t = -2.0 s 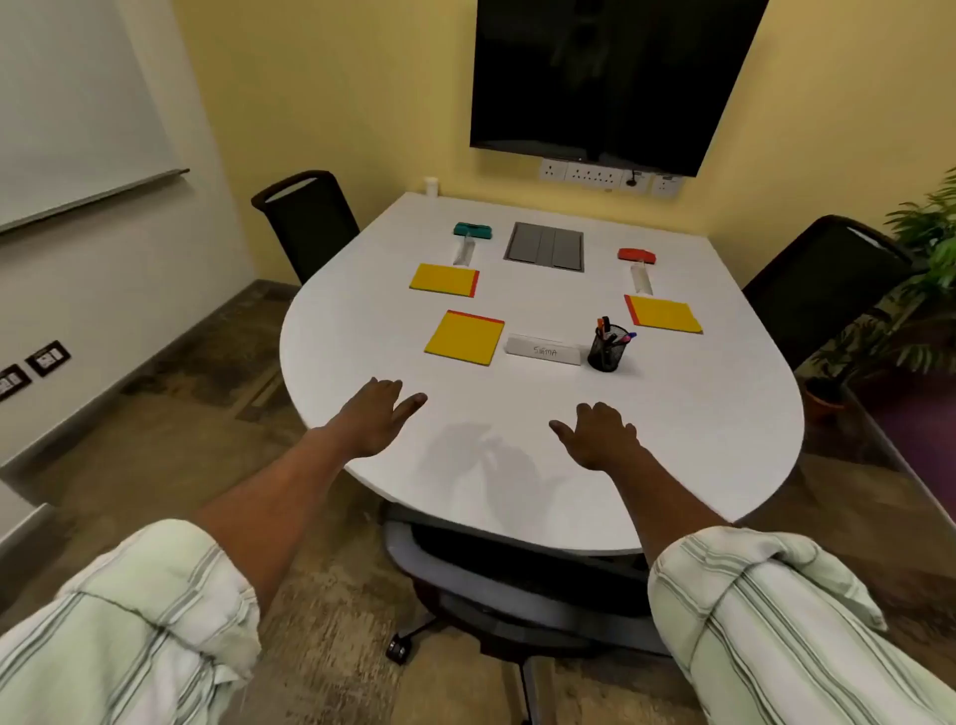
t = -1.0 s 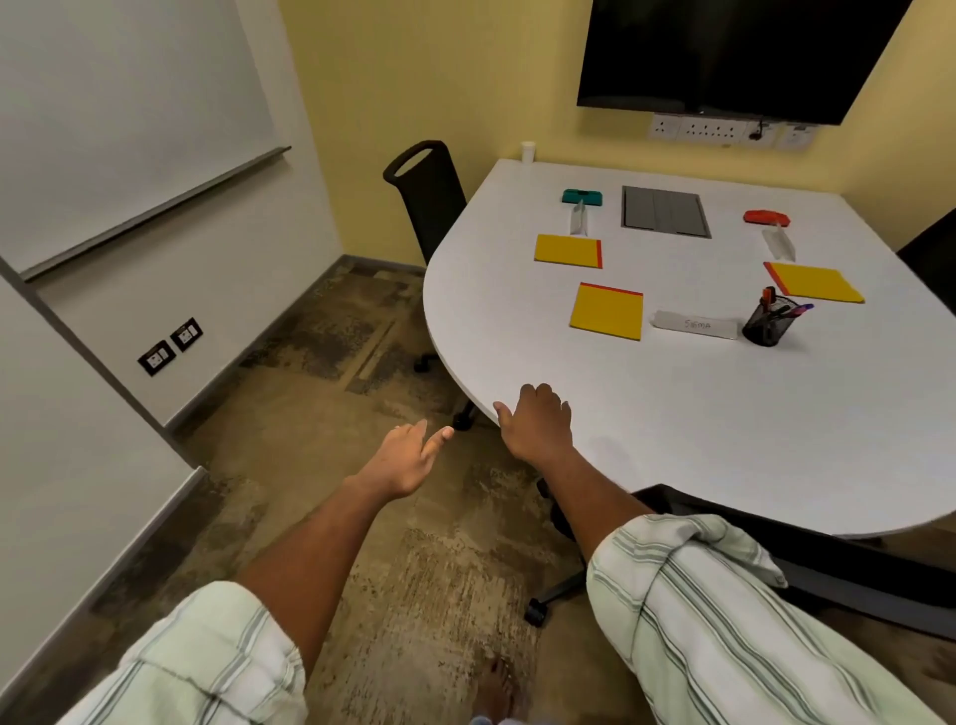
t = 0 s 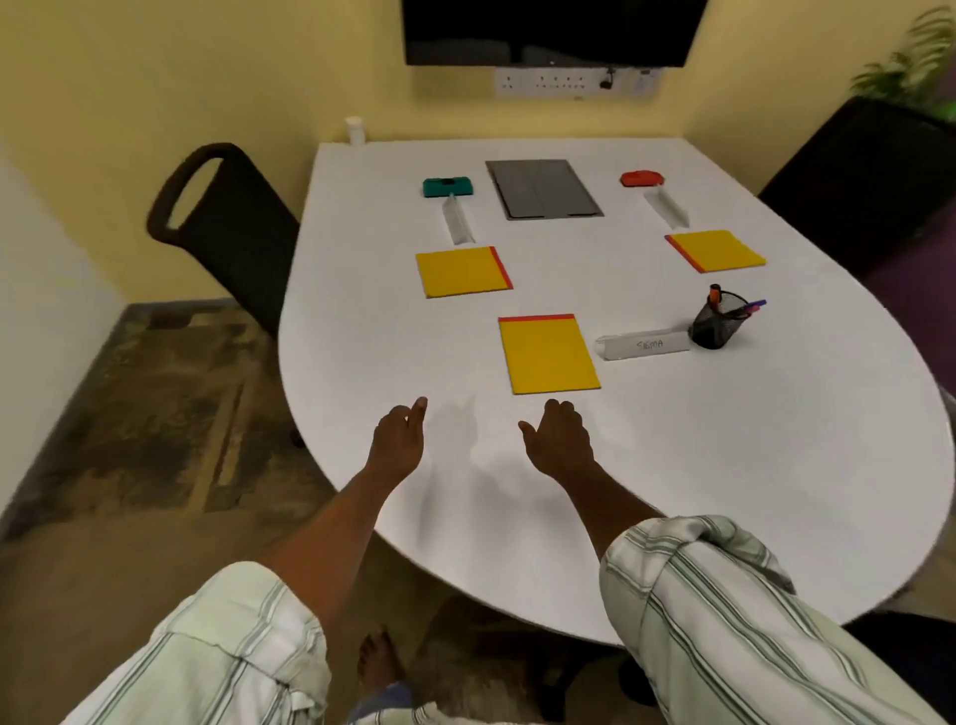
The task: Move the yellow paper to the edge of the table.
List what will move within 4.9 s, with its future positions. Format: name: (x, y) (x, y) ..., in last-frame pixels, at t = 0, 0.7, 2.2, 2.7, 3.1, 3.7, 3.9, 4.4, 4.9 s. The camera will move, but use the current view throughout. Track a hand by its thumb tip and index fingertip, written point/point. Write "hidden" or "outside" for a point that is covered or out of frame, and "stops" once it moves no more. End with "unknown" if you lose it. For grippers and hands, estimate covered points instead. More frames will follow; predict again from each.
yellow notepad with red binding: (547, 353) (547, 353) (533, 365) (474, 373) (364, 398) (131, 431) (86, 410) (34, 296) (25, 218)
left hand: (419, 399)/(414, 435) (468, 361)/(456, 374) (500, 377)/(492, 389) (430, 398)/(424, 386) (301, 429)/(306, 404) (49, 482)/(56, 448) (13, 459)/(19, 429) outside outside
right hand: (524, 423)/(549, 413) (551, 369)/(579, 365) (573, 375)/(582, 379) (513, 383)/(523, 387) (400, 413)/(412, 418) (174, 435)/(194, 425) (136, 410)/(156, 398) (81, 294)/(93, 287) (60, 214)/(74, 206)

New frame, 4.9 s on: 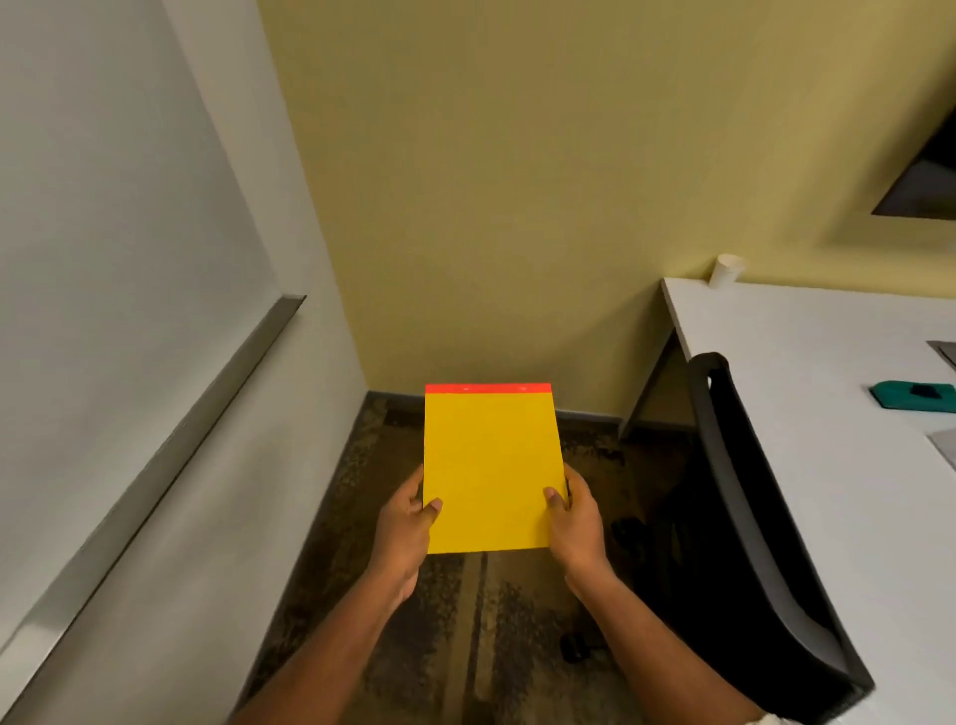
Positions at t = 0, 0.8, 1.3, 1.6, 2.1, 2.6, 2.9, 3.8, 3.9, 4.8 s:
yellow notepad with red binding: (493, 466) (543, 280) (610, 247) (648, 249) (727, 251) (794, 258) (825, 267) (842, 297) (836, 299) (823, 308)
left hand: (440, 494)/(434, 457) (505, 276)/(505, 255) (565, 232)/(575, 212) (604, 225)/(616, 207) (682, 219)/(697, 206) (750, 223)/(765, 216) (782, 234)/(798, 229) (816, 262)/(811, 266) (812, 265)/(806, 268) (805, 276)/(794, 276)
right hand: (552, 480)/(555, 456) (580, 290)/(592, 280) (635, 252)/(653, 253) (672, 259)/(689, 259) (743, 267)/(765, 270) (809, 268)/(833, 273) (835, 276)/(859, 283) (856, 306)/(871, 314) (850, 309)/(864, 316) (822, 314)/(831, 324)

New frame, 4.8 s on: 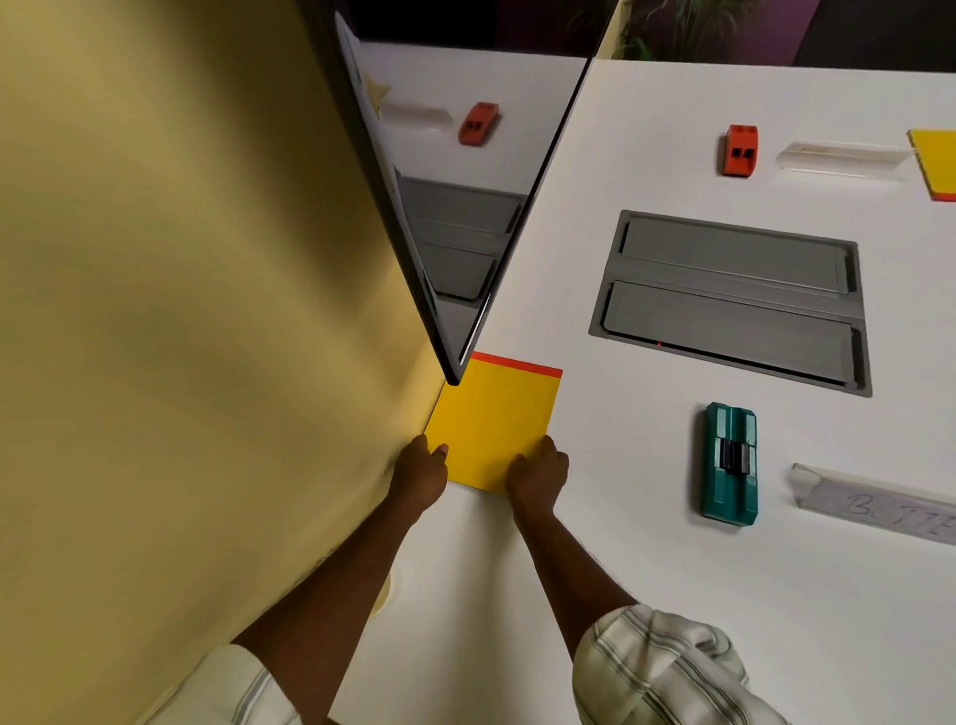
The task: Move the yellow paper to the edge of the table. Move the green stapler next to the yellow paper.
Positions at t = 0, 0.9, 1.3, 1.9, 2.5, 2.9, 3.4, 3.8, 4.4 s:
green stapler: (730, 463) (730, 463) (730, 463) (727, 446) (642, 377) (560, 319) (553, 325) (533, 317) (509, 319)
left hand: (444, 443)/(423, 435) (454, 447)/(448, 464) (489, 440)/(497, 450) (546, 426)/(535, 415) (532, 423)/(503, 388) (491, 408)/(465, 379) (494, 403)/(473, 378) (499, 399)/(468, 370) (487, 404)/(458, 376)
right hand: (525, 461)/(539, 448) (534, 477)/(532, 469) (603, 449)/(619, 431) (686, 463)/(767, 449) (641, 413)/(673, 380) (565, 354)/(581, 314) (561, 356)/(573, 319) (548, 346)/(546, 304) (525, 340)/(522, 298)

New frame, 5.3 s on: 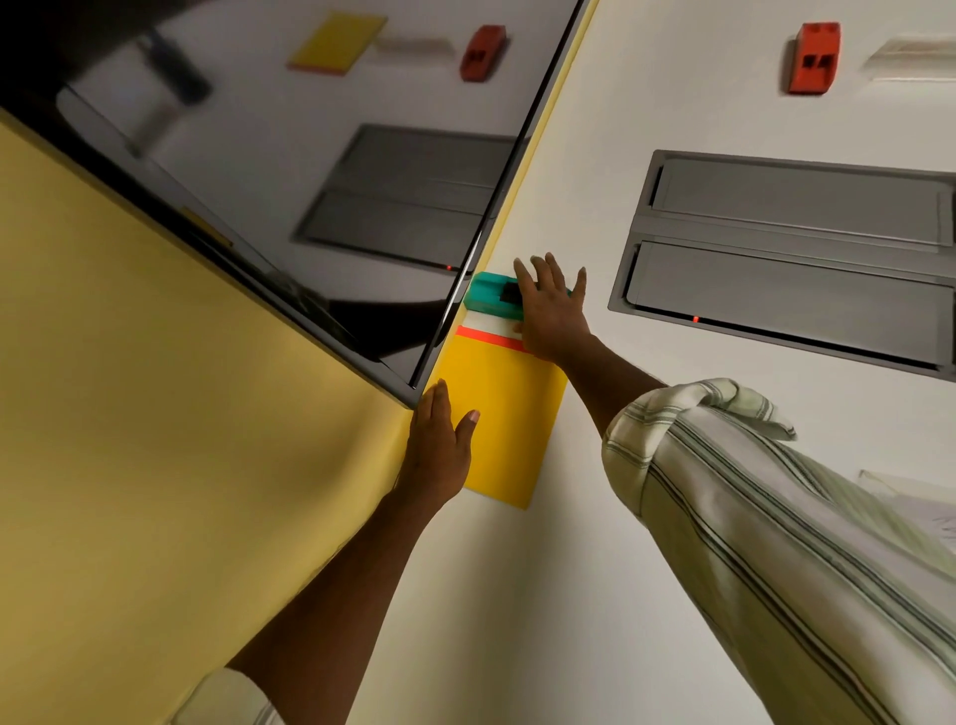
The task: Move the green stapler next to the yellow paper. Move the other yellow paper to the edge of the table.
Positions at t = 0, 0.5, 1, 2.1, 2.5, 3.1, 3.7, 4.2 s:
left hand: (471, 410)/(440, 378) (524, 427)/(495, 387) (605, 522)/(585, 479) outside outside outside outside outside
right hand: (522, 321)/(520, 261) (563, 381)/(591, 327) (655, 526)/(707, 481) outside outside outside outside outside

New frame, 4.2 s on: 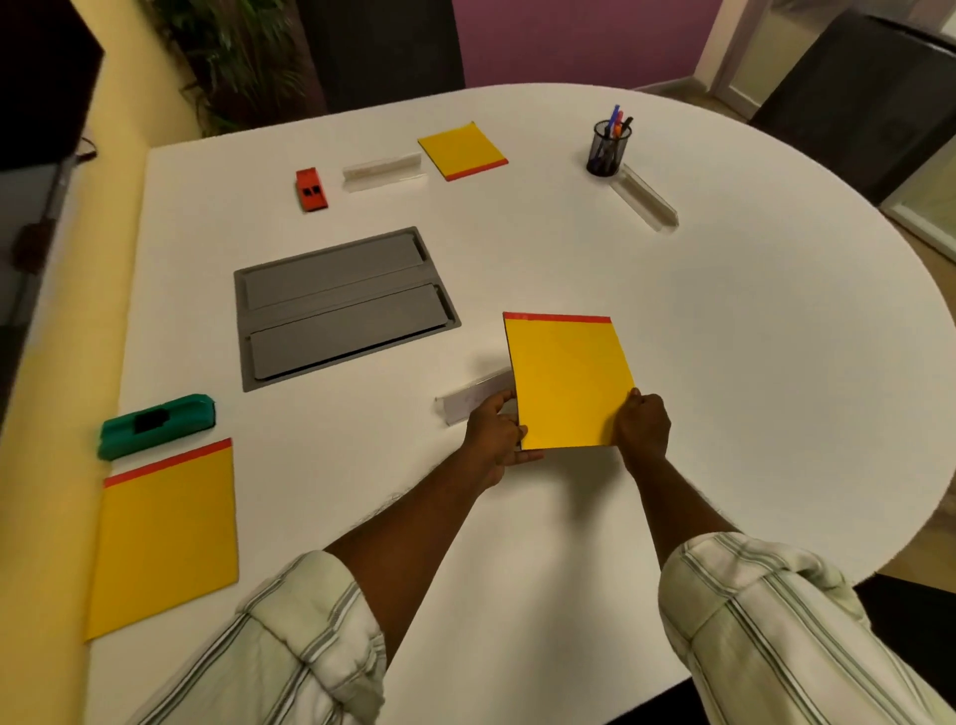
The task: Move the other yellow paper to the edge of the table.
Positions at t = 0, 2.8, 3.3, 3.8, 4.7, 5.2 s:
yellow notepad with red binding: (569, 380) (183, 521) (180, 521) (195, 513) stops
left hand: (523, 435)/(519, 395) (97, 605)/(105, 591) unknown
right hand: (640, 390)/(635, 406) (212, 563)/(233, 528) (210, 583)/(241, 531) (232, 608)/(249, 579) outside outside

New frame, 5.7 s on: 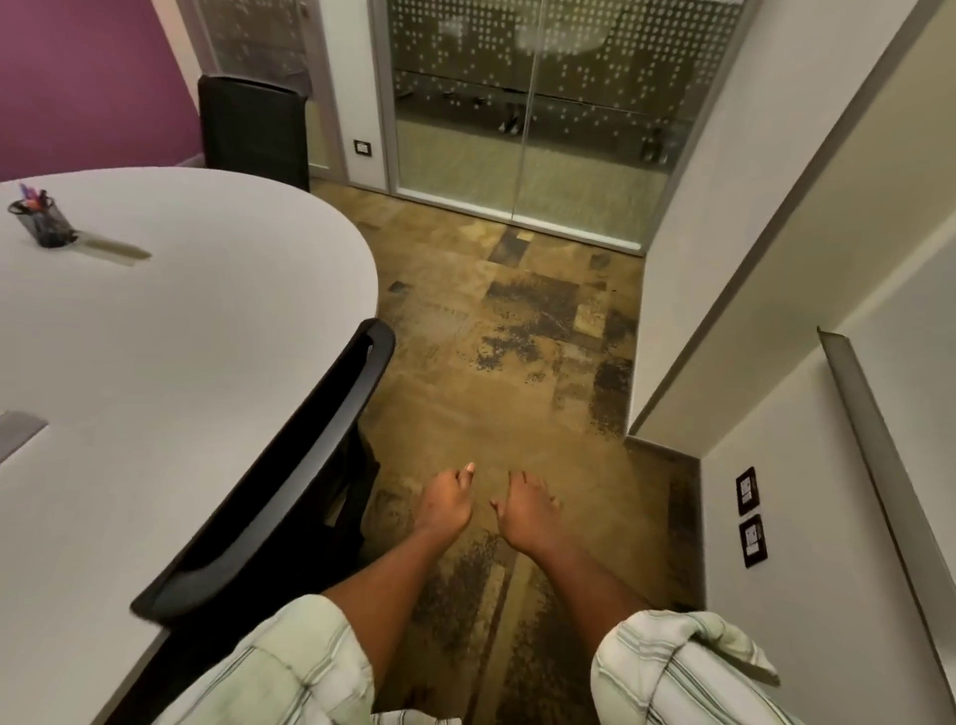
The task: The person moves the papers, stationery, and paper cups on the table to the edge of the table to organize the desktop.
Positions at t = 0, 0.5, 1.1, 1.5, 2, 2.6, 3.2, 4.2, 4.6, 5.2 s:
left hand: (469, 459)/(467, 491) (529, 344)/(525, 367) (526, 221)/(510, 224) (492, 142)/(477, 140) (457, 119)/(439, 117) (399, 91)/(382, 96) (329, 61)/(313, 67) (182, 44)/(170, 58) (124, 49)/(110, 61) (83, 81)/(87, 99)
right hand: (495, 493)/(512, 473) (554, 370)/(560, 356) (539, 235)/(543, 220) (497, 158)/(505, 142) (456, 129)/(457, 116) (399, 92)/(395, 79) (334, 71)/(328, 61) (198, 66)/(182, 56) (142, 70)/(120, 61) (86, 90)/(55, 88)

